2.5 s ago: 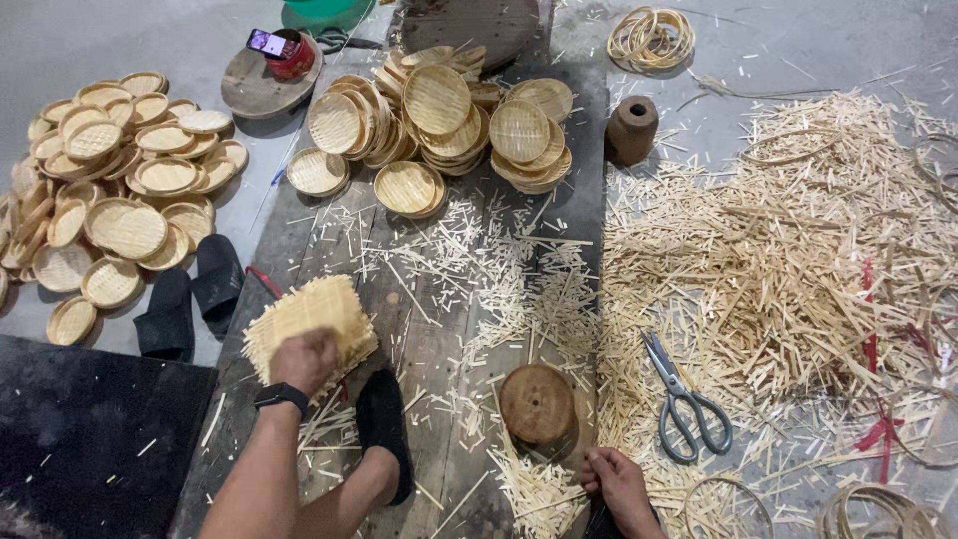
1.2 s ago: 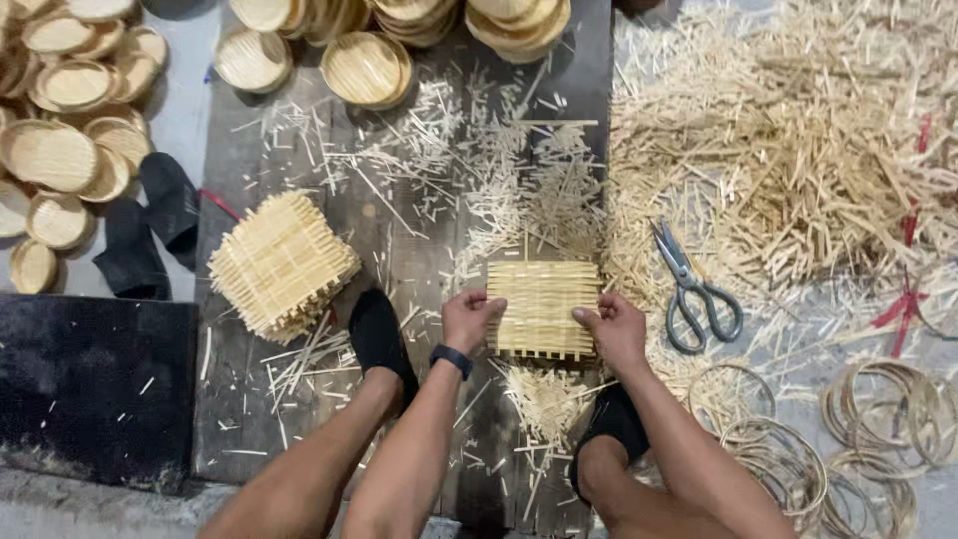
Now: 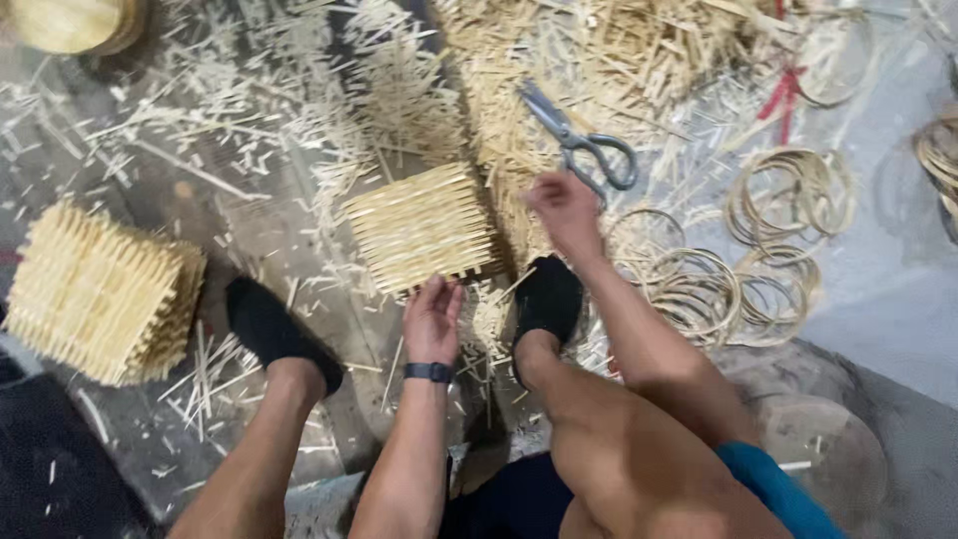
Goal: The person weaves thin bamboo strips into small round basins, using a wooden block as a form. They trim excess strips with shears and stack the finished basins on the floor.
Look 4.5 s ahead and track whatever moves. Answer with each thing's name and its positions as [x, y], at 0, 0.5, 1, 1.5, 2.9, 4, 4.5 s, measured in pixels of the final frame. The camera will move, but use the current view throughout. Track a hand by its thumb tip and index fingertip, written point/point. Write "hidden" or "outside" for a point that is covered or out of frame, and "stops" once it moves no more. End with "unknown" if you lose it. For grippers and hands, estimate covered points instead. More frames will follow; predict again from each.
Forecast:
thin bamboo ring: hidden [800, 196] [543, 306] [506, 490] [447, 318] [418, 227] [419, 227]
left hand: [434, 280]/[435, 280] [517, 304]/[513, 291] [545, 304]/[558, 283] [354, 292]/[447, 383] [357, 255]/[352, 288] [374, 237]/[365, 231] [380, 238]/[367, 235]
right hand: [532, 199]/[546, 185] [733, 173]/[739, 178] [600, 342]/[615, 270] [445, 465]/[424, 459] [481, 235]/[508, 287] [456, 207]/[461, 195] [456, 210]/[460, 202]

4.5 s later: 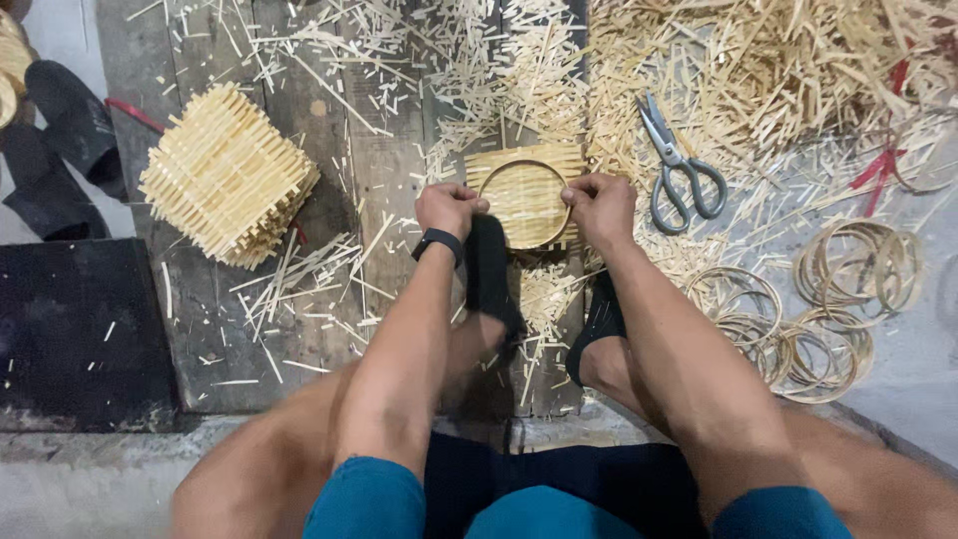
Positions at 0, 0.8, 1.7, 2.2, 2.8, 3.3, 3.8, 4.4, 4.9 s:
metal shears: [677, 162] [677, 162] [677, 162] [677, 162] [677, 162] [672, 198] [695, 297] [668, 234] [638, 231]
round wooden form block: hidden hidden hidden hidden [545, 235] [543, 231] [532, 220] [554, 218] [561, 225]
woven bamboo mat: [525, 198] [525, 198] [540, 225] [540, 232] [553, 200] hidden hidden hidden hidden
thin bamboo ring: [525, 204] [550, 221] [538, 224] [538, 232] [550, 201] [543, 231] [532, 218] [552, 215] [560, 224]
left hand: [484, 206]/[473, 200] [540, 175]/[539, 175] [527, 179]/[520, 185] [500, 200]/[489, 205] [528, 226]/[526, 197] [563, 254]/[544, 211] [544, 234]/[552, 198] [569, 242]/[552, 196] [572, 256]/[569, 213]
right hand: [567, 195]/[572, 190] [554, 240]/[556, 260] [564, 202]/[571, 216] [514, 183]/[535, 187] [764, 194]/[774, 181] [680, 248]/[708, 216] [704, 309]/[698, 300] [658, 239]/[670, 248] [642, 254]/[668, 236]

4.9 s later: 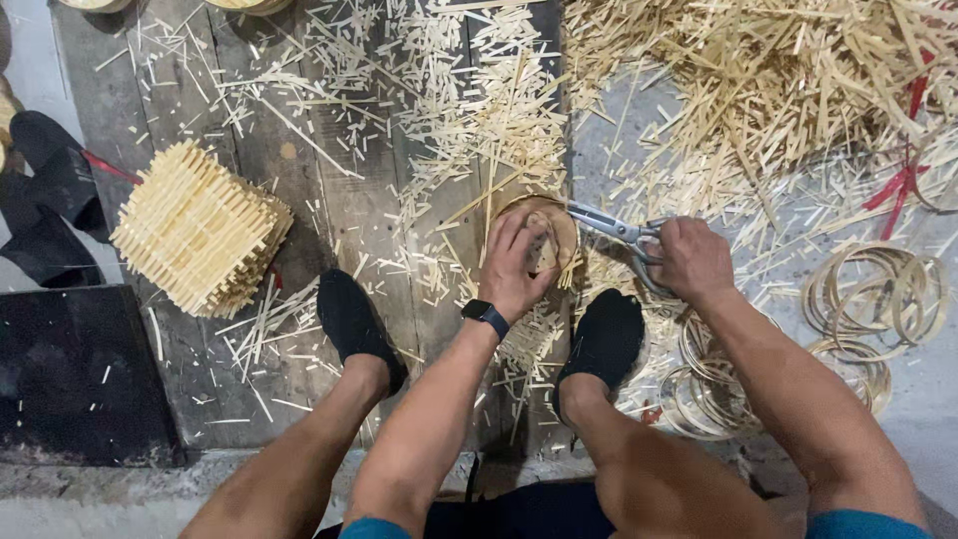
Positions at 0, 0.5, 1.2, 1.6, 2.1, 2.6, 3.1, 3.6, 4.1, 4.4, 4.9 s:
metal shears: [629, 235] [621, 229] [607, 234] [602, 233] [609, 230] [615, 233] [625, 224] [668, 192] stops
round wooden form block: [536, 240] [529, 241] [524, 249] [527, 249] [519, 247] [519, 248] [521, 255] [524, 261] [542, 278] [543, 276] [533, 263]
thin bamboo ring: [534, 238] [527, 237] [521, 249] [527, 248] [518, 245] [518, 246] [520, 252] [525, 257] [545, 268] [543, 271] [533, 263]
left hand: [549, 271]/[542, 227] [537, 264]/[517, 219] [517, 270]/[529, 231] [548, 279]/[543, 236] [544, 279]/[526, 226] [527, 277]/[519, 225] [520, 287]/[542, 249] [504, 247]/[494, 216] [529, 238]/[525, 227] [525, 234]/[524, 228] [506, 275]/[511, 279]
right hand: [635, 259]/[665, 239] [630, 254]/[665, 231] [624, 251]/[647, 236] [616, 255]/[644, 232] [632, 249]/[650, 234] [633, 253]/[652, 235] [633, 246]/[662, 232] [663, 235]/[689, 212] [573, 253]/[577, 255] [570, 251]/[573, 255] [568, 275]/[572, 283]

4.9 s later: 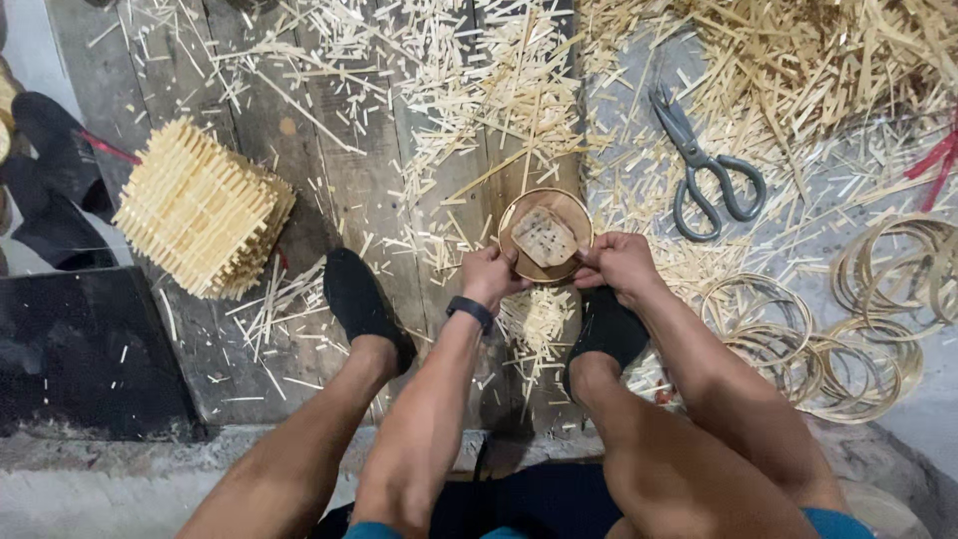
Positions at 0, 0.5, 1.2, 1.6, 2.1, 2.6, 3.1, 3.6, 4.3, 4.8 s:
round wooden form block: [545, 235] [545, 222] [558, 228] [562, 247] [578, 239] [533, 217] [523, 219] hidden hidden hidden
thin bamboo ring: [545, 235] [545, 222] [523, 227] [509, 230] hidden hidden hidden hidden hidden hidden
woven bamboo mat: [198, 207] [198, 207] [198, 207] [198, 207] [198, 207] [198, 207] [187, 198] [522, 217] stops
left hand: [516, 248]/[522, 252] [523, 248]/[513, 230] [539, 203]/[541, 192] [503, 176]/[511, 190] [491, 138]/[491, 149] [348, 199]/[299, 169] [150, 231]/[141, 236] [461, 215]/[458, 219] [482, 220]/[441, 189] [427, 223]/[382, 197]
right hand: [581, 248]/[585, 256] [574, 243]/[582, 247] [547, 257]/[564, 247] [571, 256]/[572, 245] [604, 252]/[589, 235] [566, 237]/[561, 249] [580, 248]/[571, 250] [570, 212]/[568, 207] [671, 214]/[681, 203] [923, 294]/[945, 304]

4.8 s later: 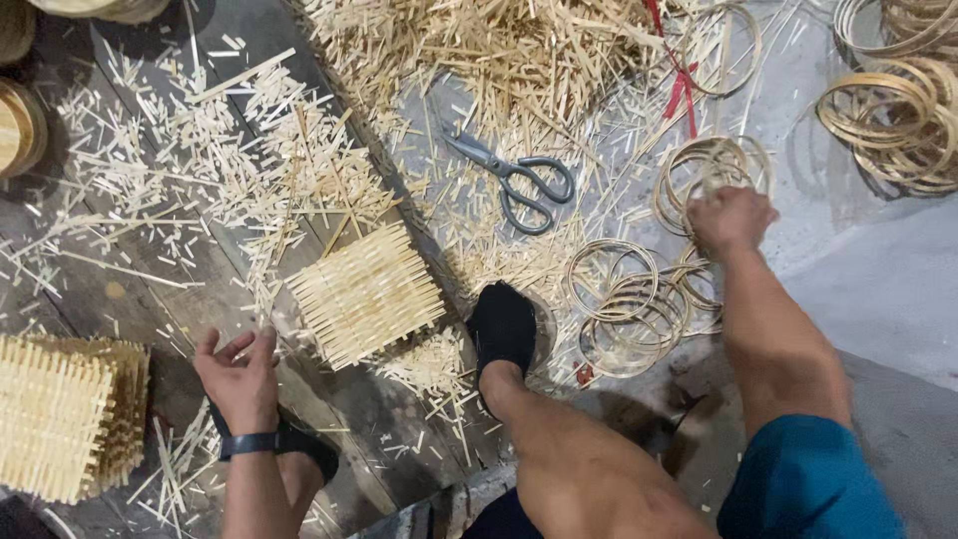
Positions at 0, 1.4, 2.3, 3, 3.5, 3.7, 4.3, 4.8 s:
thin bamboo ring: [729, 177] [412, 520] [306, 367] [349, 295] [349, 284] [351, 285] [351, 282] [352, 292]
left hand: [270, 337]/[217, 333] [230, 395]/[301, 460] [210, 345]/[231, 356] [305, 310]/[296, 306] [310, 304]/[295, 298] [315, 308]/[305, 301] [308, 298]/[301, 302] [325, 257]/[322, 249]
right hand: [695, 204]/[713, 204] [317, 491]/[308, 483] [319, 296]/[329, 319] [379, 272]/[385, 258] [381, 263]/[385, 247] [382, 258]/[385, 245] [382, 260]/[386, 246] [373, 323]/[380, 341]

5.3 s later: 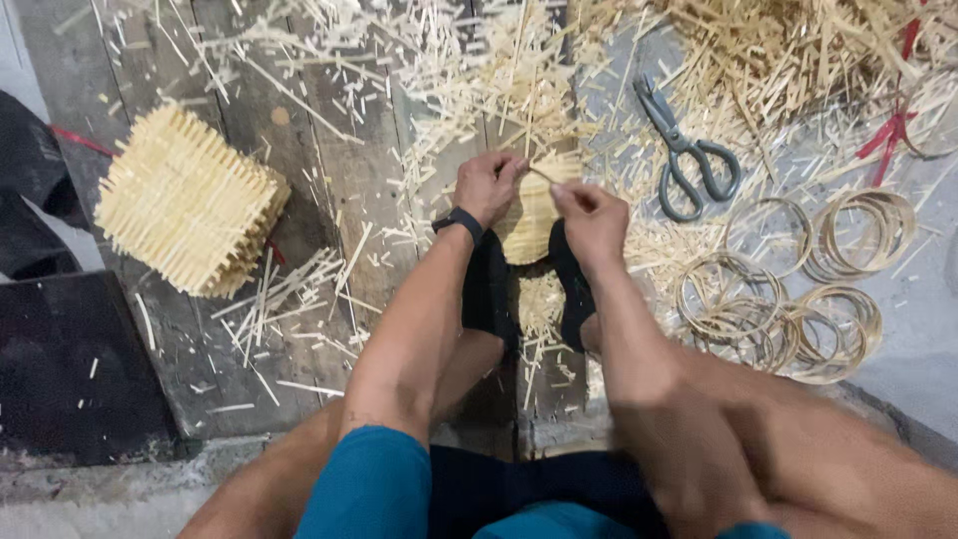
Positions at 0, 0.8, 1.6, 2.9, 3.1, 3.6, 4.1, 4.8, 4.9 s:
metal shears: [680, 145] [680, 145] [685, 161] [615, 181] [617, 184] [620, 188] [609, 182] [628, 184] [617, 178]
woven bamboo mat: [528, 210] [537, 168] hidden hidden hidden hidden hidden hidden hidden
thin bamboo ring: [528, 210] [539, 172] [548, 189] [539, 191] [535, 198] [540, 207] [535, 193] stops
left hand: [521, 163]/[515, 166] [522, 193]/[528, 168] [562, 234]/[566, 190] [561, 214]/[522, 165] [550, 219]/[516, 174] [537, 230]/[539, 184] [561, 226]/[561, 183] [553, 241]/[571, 217] [554, 244]/[569, 218]
right hand: [559, 192]/[568, 194] [830, 138]/[850, 133] [684, 215]/[698, 188] [631, 204]/[661, 184] [640, 198]/[658, 182] [637, 210]/[658, 190] [624, 208]/[655, 187] [639, 200]/[663, 183] [632, 204]/[659, 176]

